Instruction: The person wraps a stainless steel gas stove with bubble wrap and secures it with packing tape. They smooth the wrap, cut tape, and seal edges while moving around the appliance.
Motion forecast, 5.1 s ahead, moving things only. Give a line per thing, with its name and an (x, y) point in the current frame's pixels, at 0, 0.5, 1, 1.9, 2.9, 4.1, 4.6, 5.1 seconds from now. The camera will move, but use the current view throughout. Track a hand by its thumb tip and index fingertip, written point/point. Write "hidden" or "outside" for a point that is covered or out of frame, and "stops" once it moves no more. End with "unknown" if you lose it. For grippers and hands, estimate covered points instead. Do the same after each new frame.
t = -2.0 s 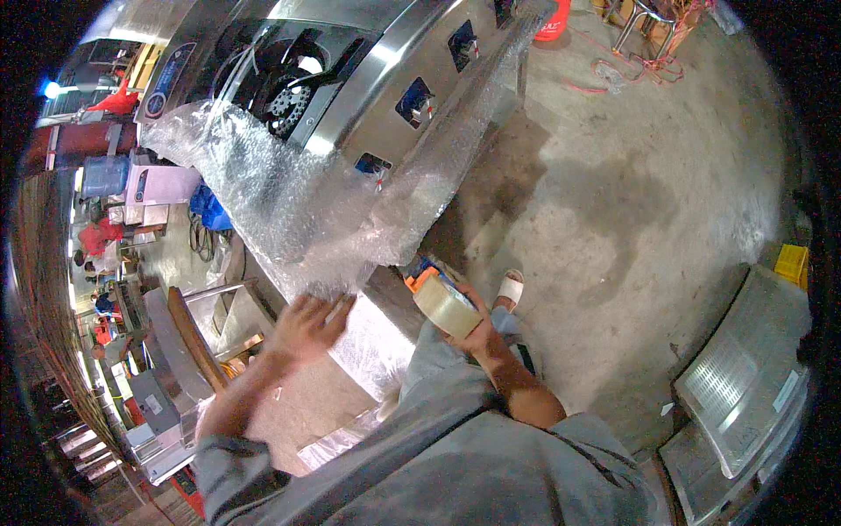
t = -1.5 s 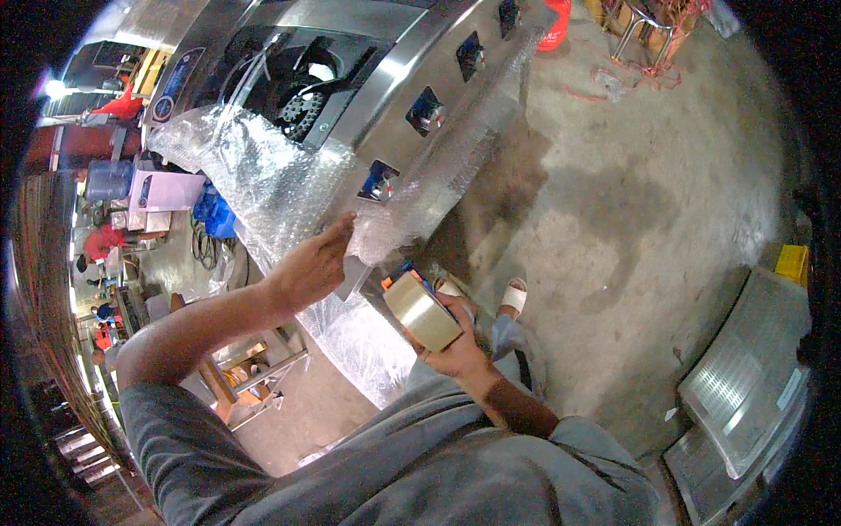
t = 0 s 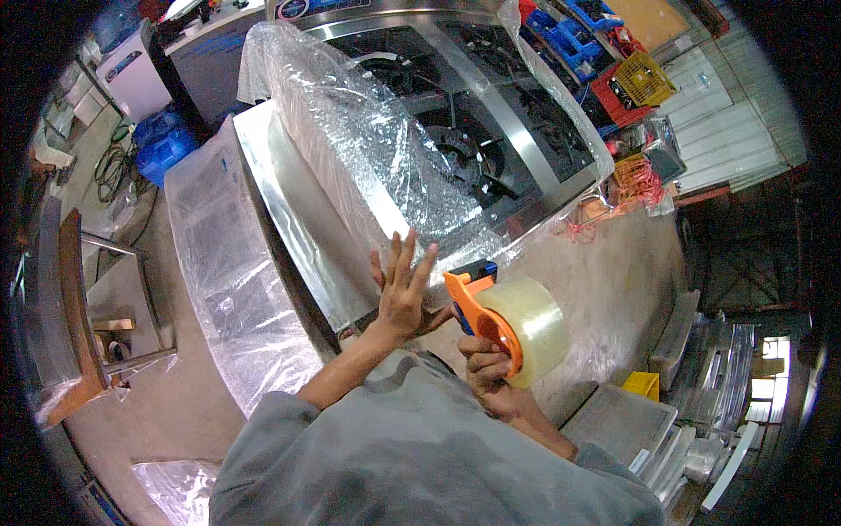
orange and blue tape dispenser: (506, 322) (485, 313) (565, 231) (554, 331) (529, 282) (464, 249) (421, 192) (344, 60)
bubble wrap sheet: (368, 158) (377, 159) (379, 157) (411, 212) (442, 270) (380, 187) (399, 244) (406, 210)
left hand: (447, 290)/(431, 245) (447, 284)/(377, 244) (443, 268)/(375, 235) (406, 266)/(351, 267) (488, 307)/(484, 281) (383, 262)/(371, 270) (443, 260)/(403, 305) (414, 259)/(382, 287)
right hand: (501, 336)/(462, 319) (484, 314)/(478, 314) (551, 235)/(541, 226) (578, 316)/(545, 314) (566, 276)/(526, 281) (506, 256)/(444, 252) (450, 196)/(392, 177) (382, 138)/(353, 137)

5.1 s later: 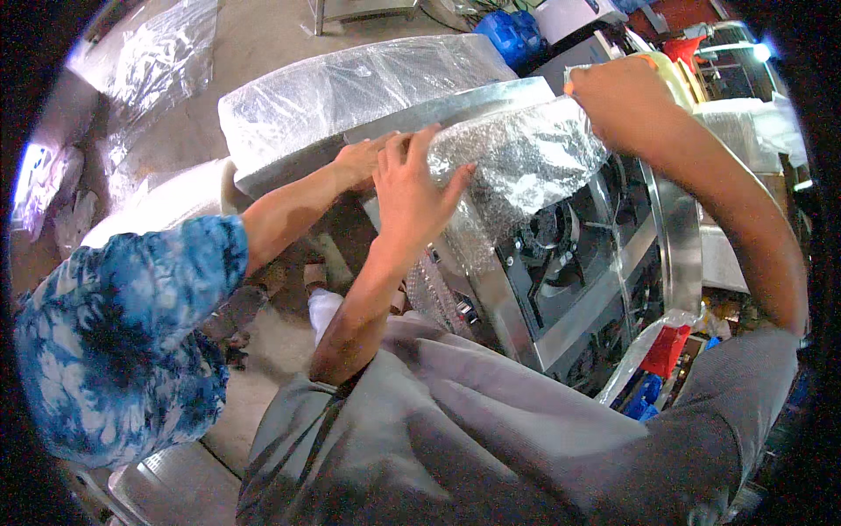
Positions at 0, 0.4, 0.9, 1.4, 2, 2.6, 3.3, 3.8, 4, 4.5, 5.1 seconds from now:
orange and blue tape dispenser: (644, 72) (563, 143) (583, 162) (583, 162) (573, 156) (623, 351) (573, 441) (592, 385) (619, 351) (665, 280) (680, 206)
bubble wrap sheet: (506, 171) (448, 186) (440, 174) (427, 135) (559, 272) stops
left hand: (458, 172)/(430, 130) (417, 270)/(401, 250) (389, 230)/(384, 241) (407, 241)/(407, 246) (384, 156)/(388, 139) (465, 183)/(461, 136) (591, 501)/(577, 511) (675, 454)/(663, 441) (704, 423)/(696, 414) (721, 364)/(716, 357) (688, 313)/(695, 306)
right hand: (590, 112)/(586, 87) (553, 163)/(569, 130) (455, 379)/(447, 363) (471, 364)/(459, 356) (554, 224)/(583, 218) (604, 401)/(619, 386) (564, 448)/(557, 445) (588, 394)/(581, 394) (617, 360)/(609, 361) (665, 290)/(659, 290) (678, 215)/(682, 210)

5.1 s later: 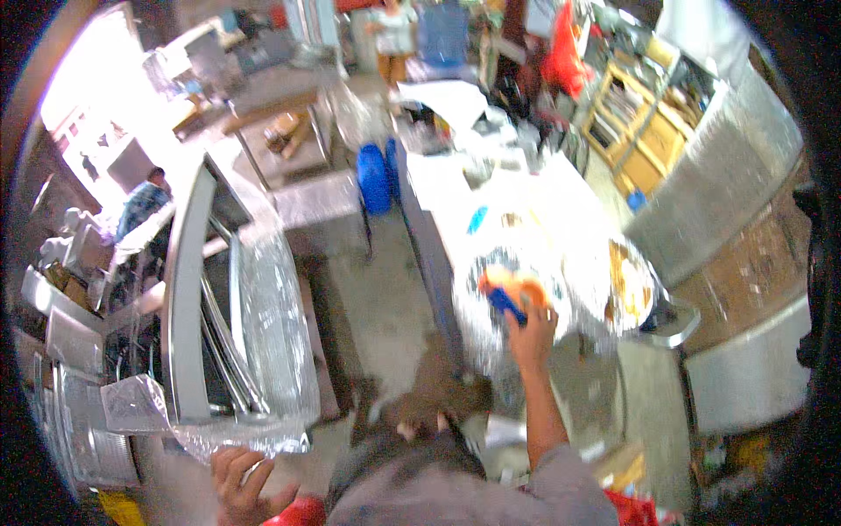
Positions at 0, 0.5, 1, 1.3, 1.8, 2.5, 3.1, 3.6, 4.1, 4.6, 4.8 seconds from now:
orange and blue tape dispenser: (513, 295) (513, 295) (509, 294) (509, 294) (509, 294) (509, 294) (509, 294) (517, 289) (329, 398) (293, 440) (287, 448)
bubble wrap sheet: (269, 381) (269, 381) (265, 361) (260, 368) (279, 382) (260, 392) (236, 410) (237, 400) (233, 410) (230, 407) (227, 406)
left hand: (290, 487)/(267, 465) (214, 431)/(208, 423) (201, 363)/(199, 359) (271, 417)/(275, 399) (247, 412)/(234, 385) (279, 415)/(275, 398) (262, 427)/(258, 440) (259, 429)/(262, 442) (261, 432)/(258, 441) (261, 419)/(258, 428) (261, 417)/(256, 430)
right hand: (508, 316)/(527, 302) (514, 308)/(532, 286) (258, 389)/(261, 360) (249, 373)/(252, 370) (313, 409)/(312, 393) (276, 439)/(264, 426) (278, 428)/(262, 404) (514, 306)/(531, 292) (341, 391)/(336, 396) (295, 422)/(286, 436) (294, 435)/(282, 446)

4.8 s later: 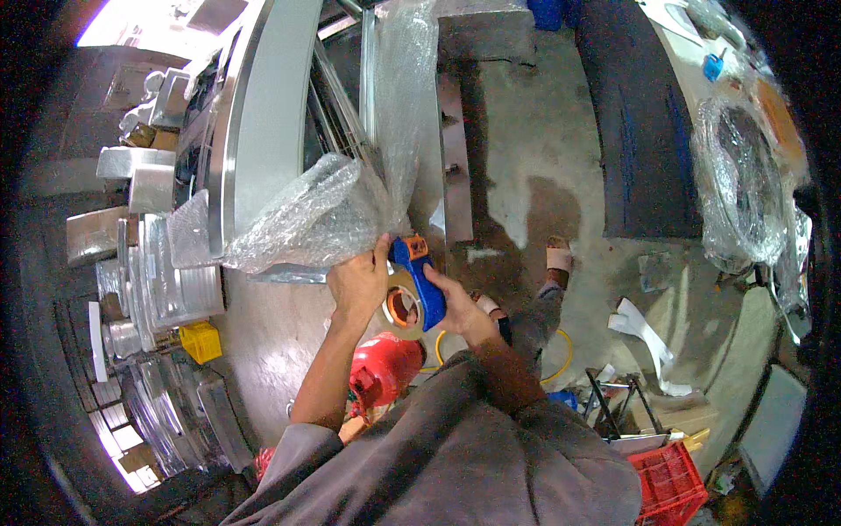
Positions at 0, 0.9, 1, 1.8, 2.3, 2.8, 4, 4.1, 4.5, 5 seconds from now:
orange and blue tape dispenser: (413, 285) (349, 307) (352, 302) (543, 215) outside outside (229, 15) stops
bubble wrap sheet: (335, 217) (340, 217) (342, 212) (358, 183) (380, 35) (380, 35) outside outside outside outside
left hand: (386, 238)/(373, 256) (403, 249)/(393, 236) (406, 248)/(401, 240) (398, 282)/(398, 280) (421, 323)/(428, 321) (483, 305)/(483, 292) (456, 24)/(460, 26) (457, 27)/(459, 29) (461, 26)/(467, 28) (450, 20)/(458, 19)
right hand: (428, 267)/(404, 281) (361, 293)/(346, 315) (360, 291)/(349, 315) (536, 214)/(551, 219) outside outside outside/(365, 1) outside outside outside

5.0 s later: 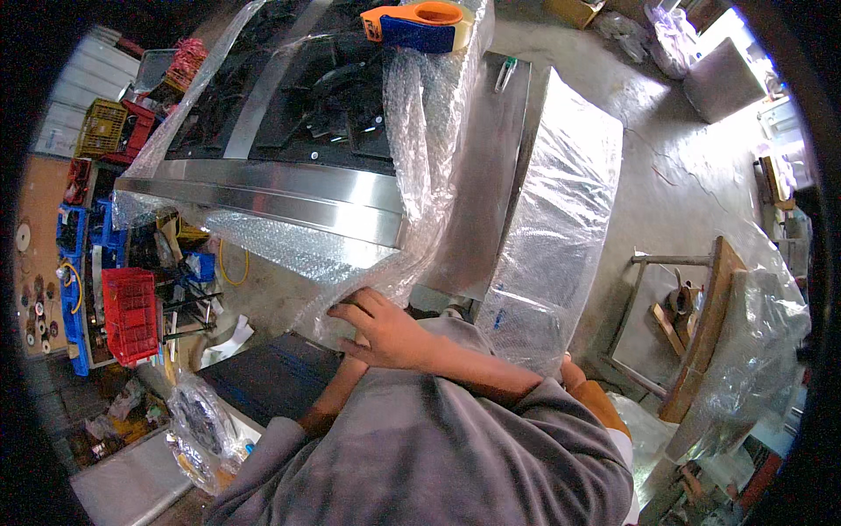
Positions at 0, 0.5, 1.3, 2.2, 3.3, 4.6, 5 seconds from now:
orange and blue tape dispenser: (418, 26) (418, 26) (418, 26) (418, 26) (418, 26) (447, 34) (454, 303)
bubble wrap sheet: (407, 250) (441, 278) (393, 257) (408, 259) (422, 219) (418, 191) (390, 220)
left hand: (381, 295)/(390, 302) (397, 302)/(399, 303) (387, 306)/(397, 314) (391, 286)/(403, 302) (406, 296)/(421, 278) (401, 245)/(424, 246) (403, 247)/(425, 242)
right hand: (346, 347)/(342, 318) (509, 311)/(493, 299) (387, 283)/(389, 269) (420, 264)/(434, 247) (421, 267)/(429, 249) (443, 66)/(475, 53) (441, 312)/(467, 301)

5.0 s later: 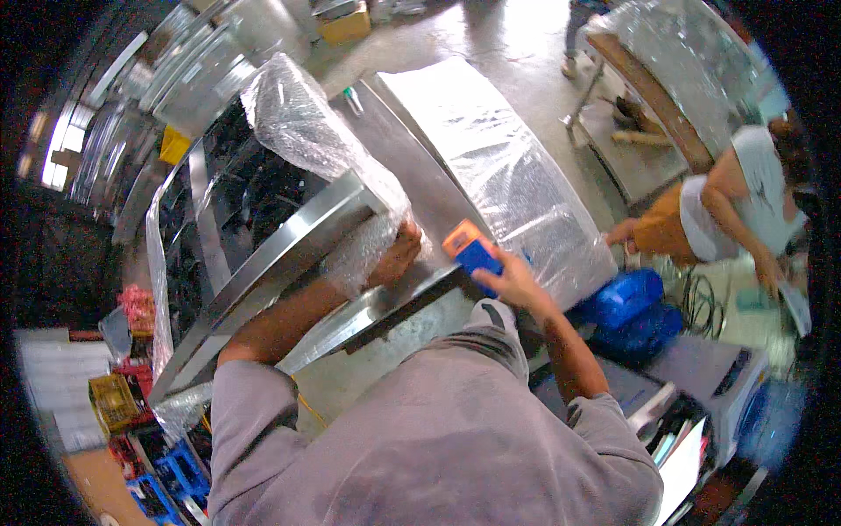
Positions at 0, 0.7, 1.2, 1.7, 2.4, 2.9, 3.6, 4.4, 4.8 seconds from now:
orange and blue tape dispenser: (474, 255) (431, 272) (457, 261) (448, 207) (436, 178) (481, 194) (485, 297) (484, 268) (453, 233)
bubble wrap sheet: (368, 230) (374, 227) (377, 223) (374, 201) (361, 213) (358, 204) (391, 237) (391, 237) (386, 250)
left hand: (401, 255)/(411, 235) (413, 239)/(418, 226) (417, 241)/(421, 229) (405, 263)/(416, 244) (435, 288)/(423, 285) (436, 215)/(413, 223) (457, 294)/(469, 286) (395, 311)/(397, 311) (334, 308)/(326, 312)
right hand: (473, 272)/(484, 249) (397, 283)/(431, 270) (432, 277)/(463, 262) (454, 239)/(456, 209) (448, 201)/(445, 182) (472, 190)/(475, 204) (500, 312)/(500, 288) (496, 294)/(500, 264) (457, 264)/(465, 229)

